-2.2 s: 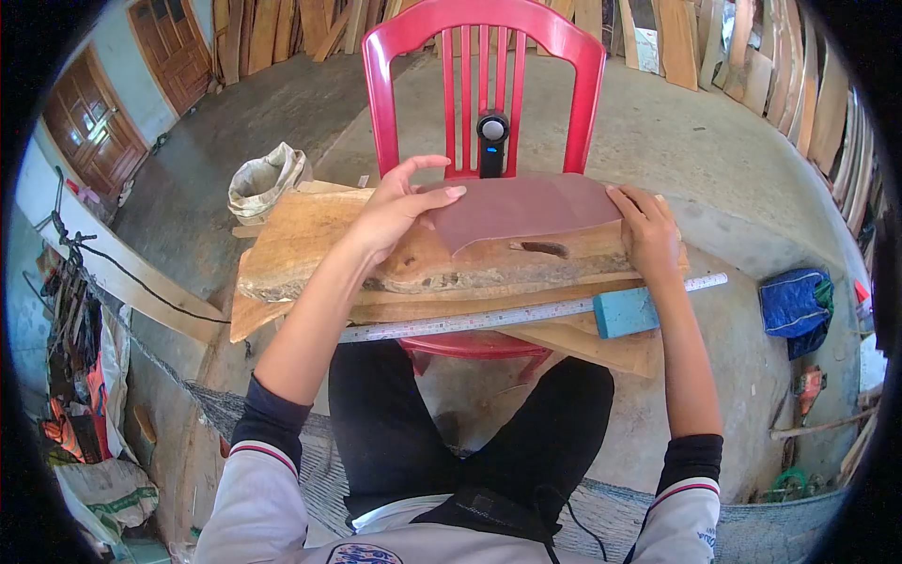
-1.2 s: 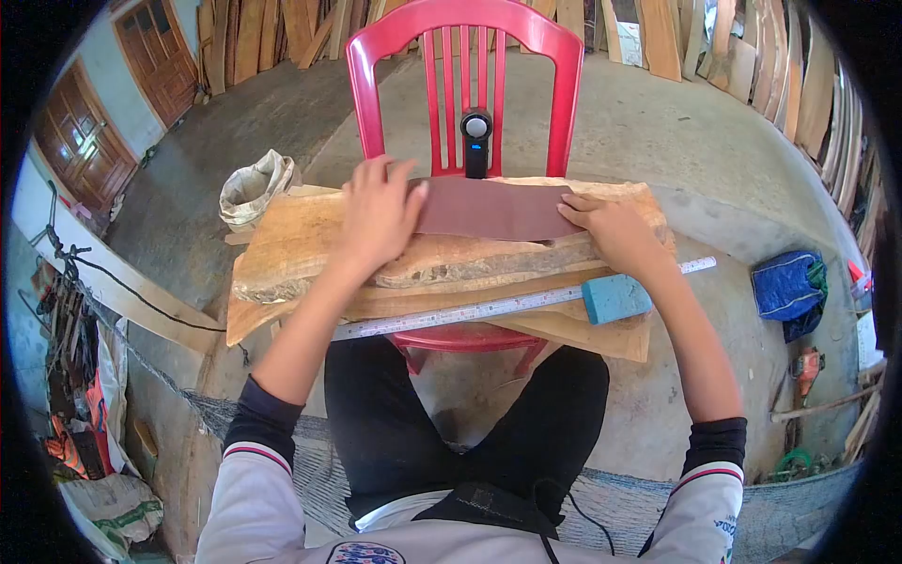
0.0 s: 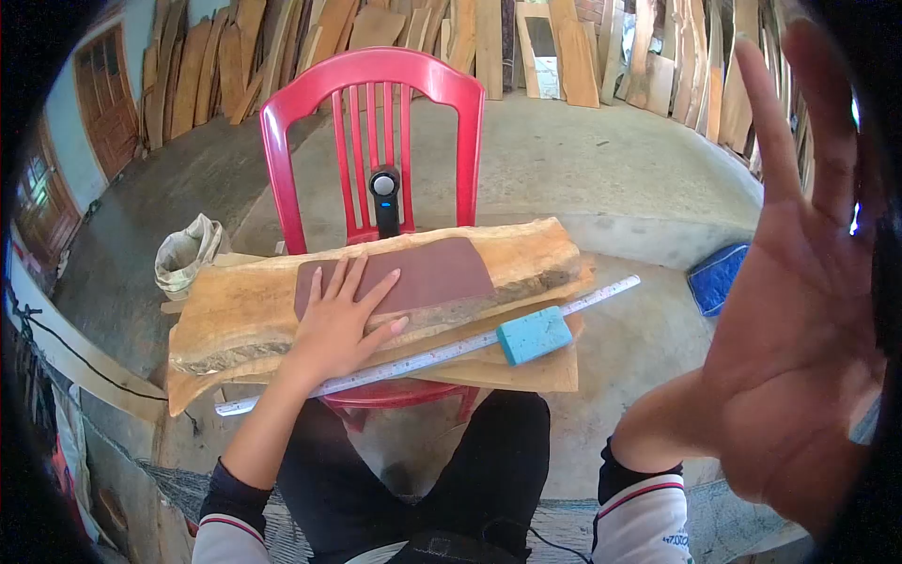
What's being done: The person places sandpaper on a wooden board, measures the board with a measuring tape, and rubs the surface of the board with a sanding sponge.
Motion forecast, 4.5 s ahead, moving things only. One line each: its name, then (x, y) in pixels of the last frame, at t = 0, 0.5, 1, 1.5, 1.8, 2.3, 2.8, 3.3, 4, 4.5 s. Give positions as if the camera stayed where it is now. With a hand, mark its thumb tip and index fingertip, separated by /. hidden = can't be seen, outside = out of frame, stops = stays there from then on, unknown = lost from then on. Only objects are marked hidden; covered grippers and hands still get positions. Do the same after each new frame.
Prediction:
maroon sandpaper sheet: (396, 276) (395, 279) (388, 280) (388, 272) (388, 264) (385, 257) (379, 260) (378, 262) (371, 271) (363, 261)
left hand: (399, 326)/(393, 272) (402, 329)/(393, 272) (403, 328)/(389, 271) (402, 319)/(385, 267) (397, 307)/(382, 260) (392, 293)/(378, 249) (393, 292)/(375, 248) (390, 286)/(374, 250) (382, 305)/(365, 261) (368, 282)/(353, 251)

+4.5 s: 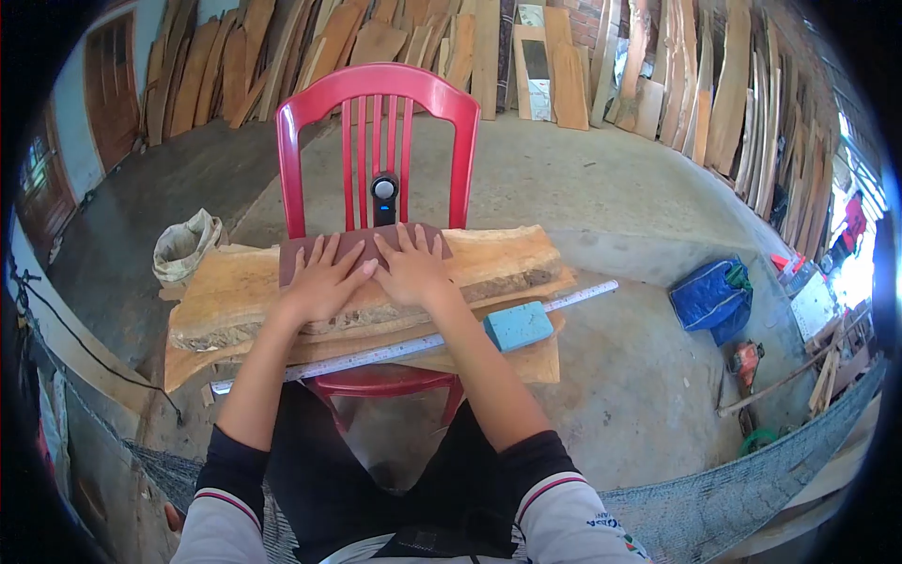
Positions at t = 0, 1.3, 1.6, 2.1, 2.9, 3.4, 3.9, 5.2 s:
maroon sandpaper sheet: (365, 252) (319, 280) (317, 268) (316, 261) (260, 274) (233, 279) (243, 274) (325, 272)
left hand: (371, 269)/(356, 244) (321, 313)/(307, 278) (318, 292)/(306, 261) (321, 282)/(309, 254) (250, 293)/(249, 269) (223, 301)/(221, 275) (254, 293)/(247, 264) (339, 294)/(321, 258)
right hand: (370, 269)/(379, 235) (317, 311)/(329, 266) (314, 291)/(327, 253) (319, 280)/(330, 244) (251, 300)/(267, 260) (223, 311)/(233, 268) (249, 297)/(254, 263) (334, 296)/(338, 258)

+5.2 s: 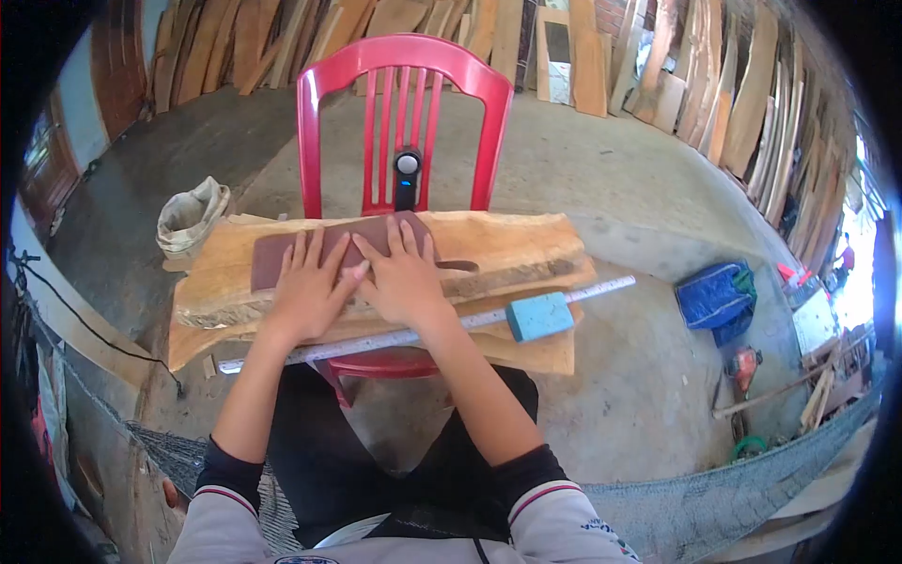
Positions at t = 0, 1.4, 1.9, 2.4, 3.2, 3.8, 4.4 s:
maroon sandpaper sheet: (345, 250) (353, 251) (354, 250) (348, 251) (350, 246) (399, 233) (387, 235)
left hand: (361, 274)/(342, 235) (356, 279)/(340, 241) (344, 275)/(331, 235) (329, 284)/(308, 246) (335, 276)/(318, 241) (183, 365)/(84, 271) (251, 427)/(157, 380)
right hand: (354, 276)/(359, 235) (355, 270)/(380, 228) (362, 263)/(384, 228) (389, 273)/(387, 223) (378, 215)/(385, 194) (438, 202)/(446, 193) (427, 205)/(439, 207)

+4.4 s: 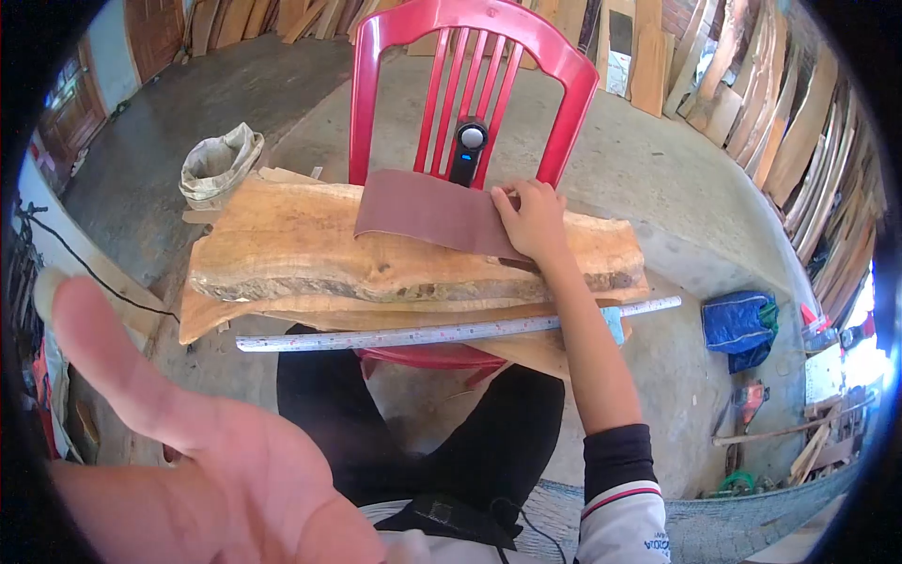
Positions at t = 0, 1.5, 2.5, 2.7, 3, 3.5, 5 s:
maroon sandpaper sheet: (444, 214) (510, 200) (483, 210) (478, 215) (476, 221) (469, 221) (473, 250)
red plastic chair: (448, 172) (448, 172) (448, 172) (448, 172) (448, 172) (455, 166) (450, 208)
left hand: (309, 510)/(197, 547) (383, 396)/(384, 376) (393, 364)/(356, 343) (408, 356)/(397, 340) (412, 339)/(398, 338) (420, 334)/(407, 335) (388, 374)/(402, 375)
right hand: (494, 189)/(505, 192) (563, 210)/(570, 205) (524, 224)/(553, 225) (521, 225)/(552, 228) (523, 228)/(550, 217) (512, 226)/(522, 210) (510, 264)/(536, 228)

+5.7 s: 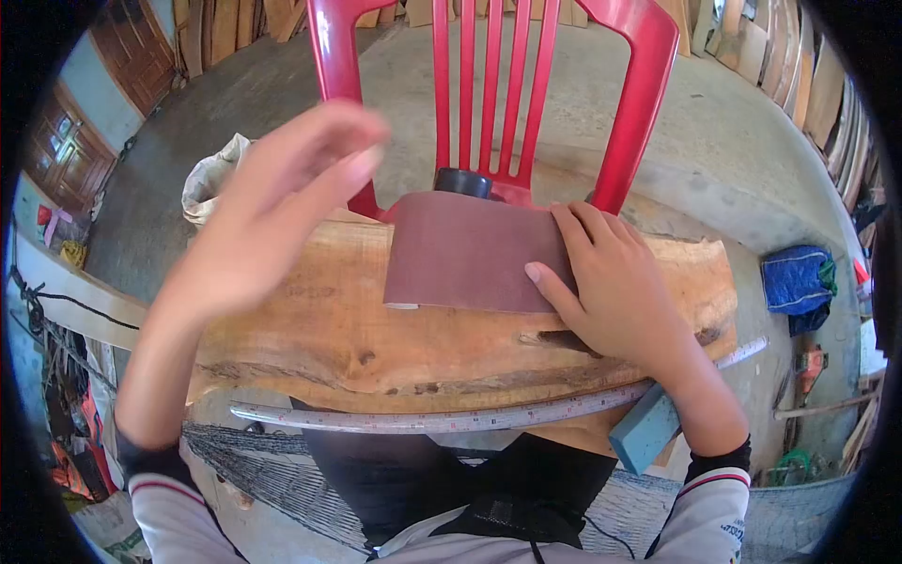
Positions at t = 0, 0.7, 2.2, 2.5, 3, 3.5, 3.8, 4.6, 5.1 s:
maroon sandpaper sheet: (482, 254) (487, 258) (489, 262) (479, 288) (471, 287) (476, 285) (489, 287) (555, 287) (549, 302)
black handheld fan: (462, 185) (491, 169) (483, 152) (482, 143) (490, 141) (495, 143) stops
left hand: (371, 158)/(381, 144) (524, 144)/(489, 179) (501, 152)/(495, 106) (499, 136)/(496, 97) (499, 131)/(500, 91) (489, 142)/(521, 95) (500, 120)/(494, 72) (475, 381)/(506, 245) (479, 404)/(493, 271)
right hand: (539, 267)/(564, 210) (542, 272)/(570, 213) (543, 276)/(568, 214) (533, 300)/(554, 223) (532, 297)/(551, 223) (534, 298)/(553, 225) (541, 296)/(560, 226) (643, 220)/(611, 210) (649, 462)/(694, 397)

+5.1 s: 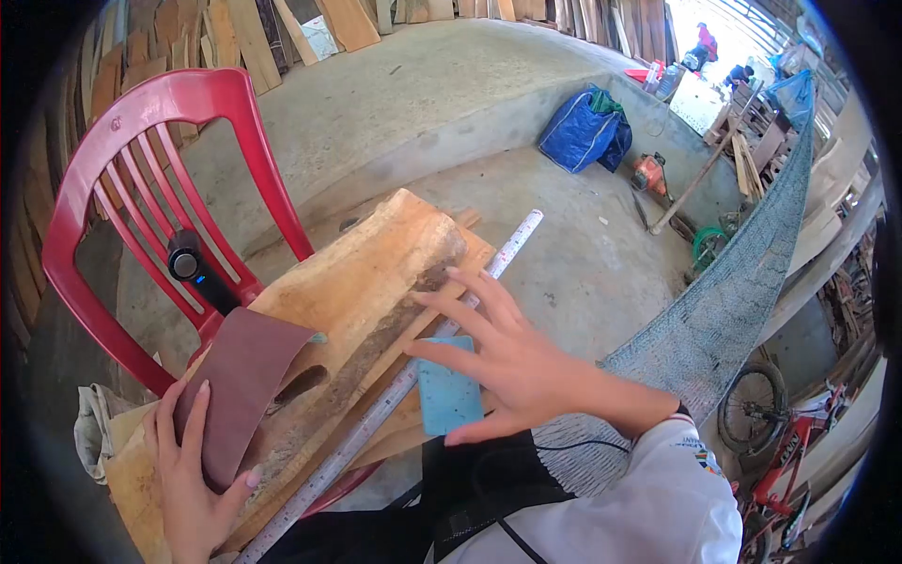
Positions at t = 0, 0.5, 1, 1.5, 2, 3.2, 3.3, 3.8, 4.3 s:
maroon sandpaper sheet: (247, 381) (232, 404) (237, 400) (225, 400) (222, 402) (217, 408) stops
blue sanding sponge: (450, 386) (428, 283) (359, 301) (344, 281) (360, 245) (347, 284) (346, 297) (355, 312) (350, 310)
left hand: (260, 479)/(199, 391) (257, 476)/(199, 402) (258, 469)/(201, 404) (250, 467)/(191, 407) (248, 468)/(188, 408) (244, 466)/(185, 413) unknown
right hand: (446, 424)/(414, 350) (415, 353)/(389, 256) (349, 346)/(323, 280) (329, 319)/(324, 250) (344, 278)/(342, 215) (344, 309)/(316, 263) (347, 323)/(316, 278) (359, 336)/(324, 294) (346, 338)/(316, 291)

